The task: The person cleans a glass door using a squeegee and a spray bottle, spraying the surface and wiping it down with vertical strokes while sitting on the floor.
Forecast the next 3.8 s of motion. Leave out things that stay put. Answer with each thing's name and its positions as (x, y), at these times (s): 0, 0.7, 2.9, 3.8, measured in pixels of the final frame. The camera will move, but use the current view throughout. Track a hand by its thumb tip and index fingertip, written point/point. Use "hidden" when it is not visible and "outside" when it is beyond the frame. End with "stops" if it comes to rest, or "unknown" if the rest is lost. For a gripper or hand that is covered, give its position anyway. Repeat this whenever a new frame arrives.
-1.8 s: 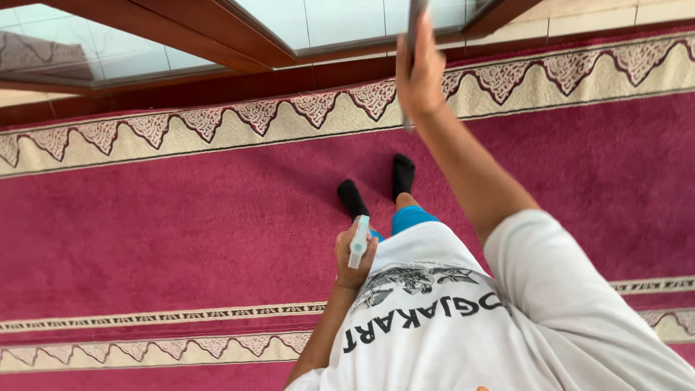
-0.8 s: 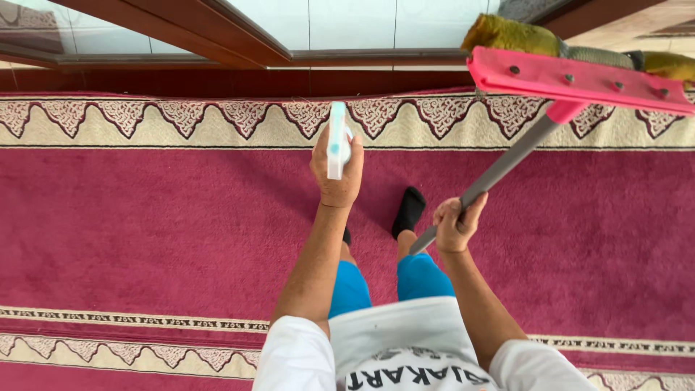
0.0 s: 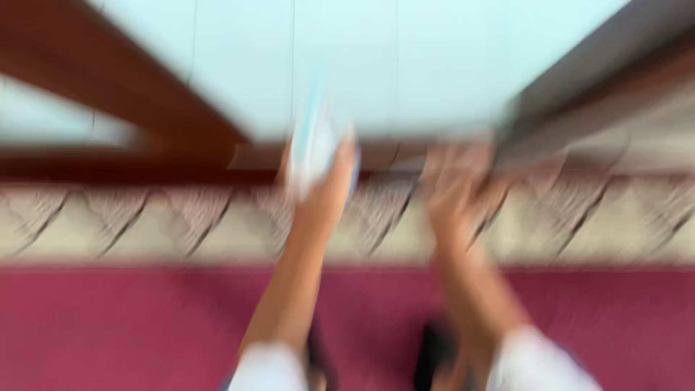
clear spray bottle with blue liquid: (317, 141) (327, 74) hidden (133, 44)
pink squeegee with gray handle: (494, 147) outside (577, 81) outside
left hand: (338, 135)/(319, 113) (362, 75)/(342, 30) unknown
right hand: (503, 172)/(490, 160) (553, 83)/(665, 60) (531, 96)/(625, 77) (401, 79)/(434, 51)

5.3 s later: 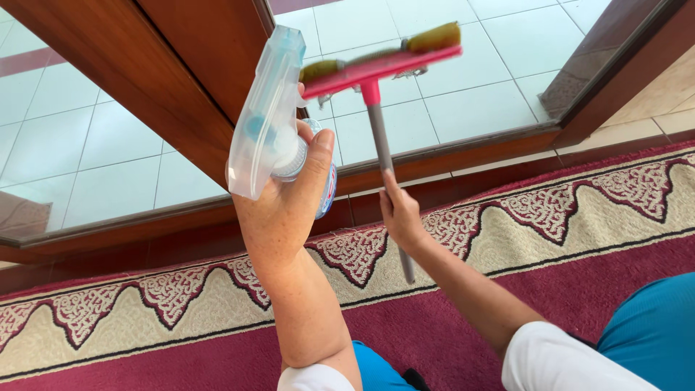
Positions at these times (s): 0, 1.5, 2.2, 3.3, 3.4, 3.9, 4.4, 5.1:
clear spray bottle with blue liquid: (285, 136) (293, 135) (299, 131) (321, 134) (324, 132) (381, 130) (456, 223) (337, 289)
pink squeegee with gray handle: (379, 130) (396, 143) (410, 132) (425, 42) (429, 41) (458, 61) (500, 117) (485, 101)
left hand: (328, 135)/(300, 99) (334, 143)/(310, 115) (341, 144)/(317, 113) (361, 146)/(337, 104) (361, 147)/(336, 101) (420, 152)/(398, 105) (482, 232)/(484, 188) (362, 296)/(356, 272)
right hand: (380, 186)/(386, 159) (393, 191)/(401, 167) (400, 181)/(412, 157) (417, 58)/(445, 24) (419, 54)/(446, 17) (440, 113)/(464, 82) (487, 168)/(506, 141) (471, 155)/(491, 129)

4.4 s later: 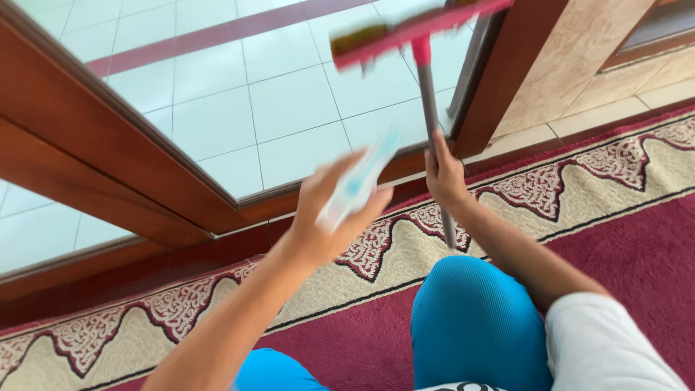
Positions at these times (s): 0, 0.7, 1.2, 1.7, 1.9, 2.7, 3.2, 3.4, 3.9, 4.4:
clear spray bottle with blue liquid: (356, 187) (278, 272) (273, 272) (271, 272) (270, 270) (267, 271) (276, 272) stops
pink squeegee with gray handle: (428, 96) (410, 82) (395, 125) (402, 79) (411, 127) (402, 132) (383, 117) (392, 136) (384, 145) (329, 144)
left hand: (384, 193)/(372, 150) (302, 275)/(296, 255) (294, 271)/(290, 270) (295, 274)/(290, 249) (296, 272)/(290, 254) (291, 271)/(284, 255) (300, 275)/(291, 247) stops
right hand: (426, 146)/(436, 118) (408, 136)/(418, 108) (385, 37)/(389, 37) (403, 120)/(410, 90) (404, 53)/(405, 58) (388, 46)/(392, 60) (392, 159)/(389, 142) (377, 79)/(380, 48) (393, 185)/(394, 162) (313, 68)/(318, 70)

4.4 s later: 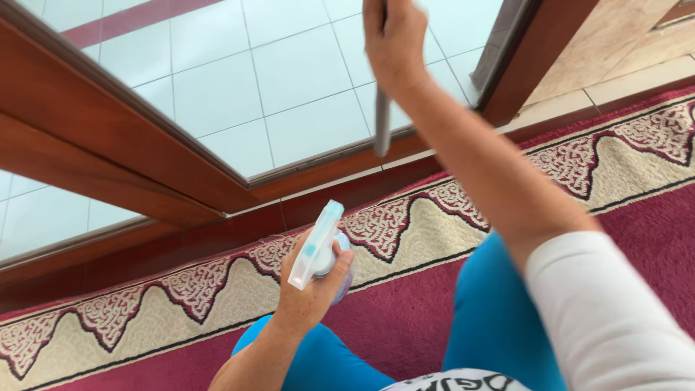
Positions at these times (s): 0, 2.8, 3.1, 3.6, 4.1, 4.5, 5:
clear spray bottle with blue liquid: (321, 252) (237, 244) (241, 241) (268, 227) (334, 220) (350, 231) (349, 237)
pink squeegee with gray handle: (382, 103) hidden hidden hidden (400, 176) (361, 142) (338, 138)
left hand: (349, 255)/(335, 225) (262, 232)/(240, 214) (266, 231)/(243, 211) (294, 227)/(272, 209) (358, 232)/(340, 206) (369, 245)/(352, 216) (368, 247)/(352, 220)

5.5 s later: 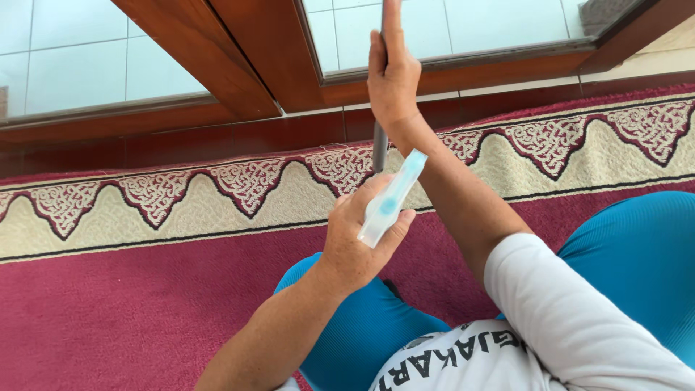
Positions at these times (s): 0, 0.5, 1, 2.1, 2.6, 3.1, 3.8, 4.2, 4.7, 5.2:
clear spray bottle with blue liquid: (390, 202) (382, 207) (365, 13) (349, 121) (343, 152) (329, 145) (331, 138) (349, 122) (353, 112) (352, 111)
pink squeegee with gray handle: (384, 33) (412, 53) (572, 47) outside outside outside outside (423, 29) outside outside
left hand: (412, 213)/(398, 180) (400, 222)/(390, 187) (396, 19)/outside (377, 141)/(362, 96) (354, 164)/(347, 129) (342, 151)/(330, 116) (345, 152)/(330, 110) (370, 142)/(350, 86) (374, 136)/(352, 75) (375, 138)/(351, 73)
right hand: (376, 41)/(396, 4) (394, 122)/(412, 97) (488, 100)/(544, 91) (422, 69)/(450, 27) outside (411, 29)/outside (436, 10)/outside (413, 106)/(426, 74) (442, 38)/(469, 5) outside

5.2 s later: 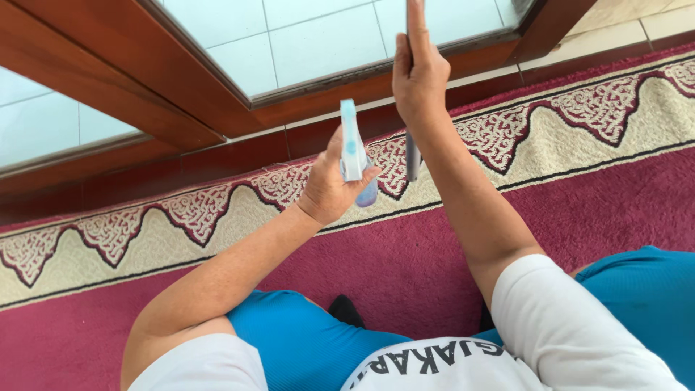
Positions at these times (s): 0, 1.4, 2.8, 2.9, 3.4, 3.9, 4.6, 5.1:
clear spray bottle with blue liquid: (355, 150) (378, 154) (386, 155) (387, 152) (386, 153) (386, 153) (386, 151) (366, 124)
pink squeegee with gray handle: (412, 22) (369, 25) (414, 20) (403, 56) (428, 7) (429, 10) (430, 21) (482, 101)
left hand: (378, 172)/(352, 117) (402, 178)/(361, 120) (404, 180)/(381, 122) (405, 178)/(382, 122) (403, 175)/(383, 122) (404, 176)/(385, 121) (404, 176)/(385, 119) (388, 150)/(363, 87)
right hand: (401, 41)/(418, 2) (365, 42)/(373, 8) (400, 76)/(415, 43) (404, 116)/(394, 115) (416, 47)/(439, 12) (414, 64)/(438, 23) (412, 79)/(438, 42) outside

